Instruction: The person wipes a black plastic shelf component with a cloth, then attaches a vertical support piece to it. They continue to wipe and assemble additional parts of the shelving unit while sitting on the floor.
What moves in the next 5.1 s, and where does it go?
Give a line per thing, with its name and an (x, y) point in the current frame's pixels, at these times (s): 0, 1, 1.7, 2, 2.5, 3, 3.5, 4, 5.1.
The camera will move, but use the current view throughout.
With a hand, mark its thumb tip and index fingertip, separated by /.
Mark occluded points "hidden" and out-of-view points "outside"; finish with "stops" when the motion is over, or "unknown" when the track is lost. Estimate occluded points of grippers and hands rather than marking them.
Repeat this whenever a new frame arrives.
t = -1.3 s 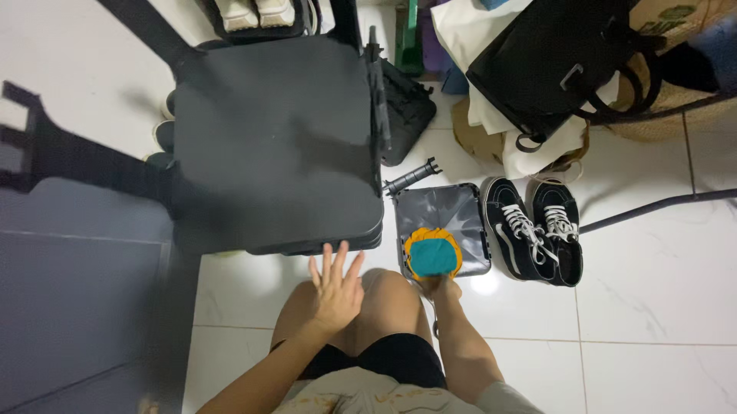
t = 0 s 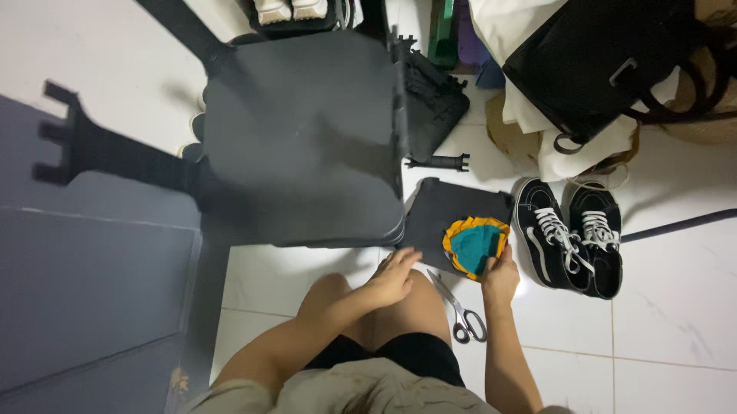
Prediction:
black square plastic shelf panel: (454, 225) (462, 301) (441, 265) (388, 278) (442, 314) (528, 348) (514, 311) (515, 313) (478, 307)
round purple and teal cloth with orange trim: (476, 246) (413, 325) (379, 367) (452, 326) (508, 326) outside (526, 381) (471, 349) (489, 351)
left hand: (409, 284)/(422, 257) (385, 303)/(416, 296) (357, 372)/(378, 321) (295, 372)/(342, 319) (362, 376)/(381, 326) (393, 291)/(435, 292) (438, 279)/(466, 272) (442, 302)/(462, 281) (416, 336)/(437, 294)
right hand: (494, 258)/(501, 252) (438, 342)/(432, 318) (368, 360)/(375, 336) (455, 298)/(487, 261) (523, 293)/(554, 257) outside (519, 360)/(554, 346) (465, 316)/(471, 299) (493, 299)/(504, 277)

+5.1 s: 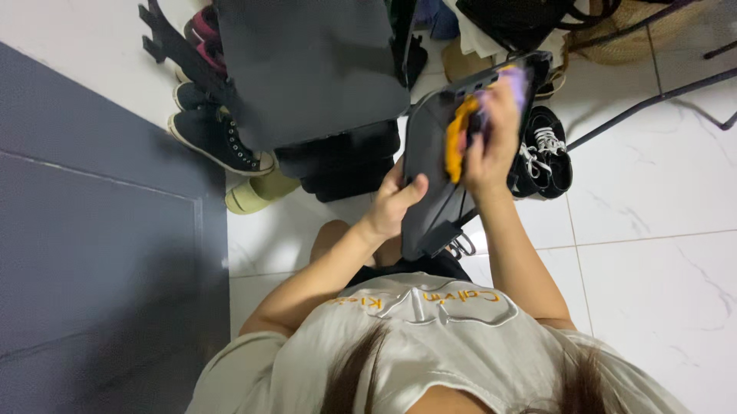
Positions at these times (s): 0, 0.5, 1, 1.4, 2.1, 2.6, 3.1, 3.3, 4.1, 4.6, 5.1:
black square plastic shelf panel: (466, 155) (465, 161) (421, 116) (456, 159) (379, 33) outside (268, 16) (281, 33) (269, 35) (336, 67) outside
round purple and teal cloth with orange trim: (484, 121) (453, 131) (413, 188) (513, 141) (466, 195) stops
left hand: (420, 179)/(430, 151) (393, 181)/(408, 157) (312, 158)/(355, 132) (385, 212)/(389, 172) (368, 124)/(415, 93) (347, 76)/(400, 4) (326, 132)/(358, 95) (333, 145)/(363, 118) (342, 166)/(372, 136) (247, 143)/(203, 68) (193, 162)/(236, 92)
right hand: (478, 129)/(482, 95) (437, 152)/(442, 114) (403, 224)/(384, 207) (514, 138)/(538, 119) (530, 77)/(503, 76) (464, 90)/outside (383, 109)/(386, 76) (376, 124)/(380, 81) (471, 66)/(412, 20) (421, 5)/outside outside

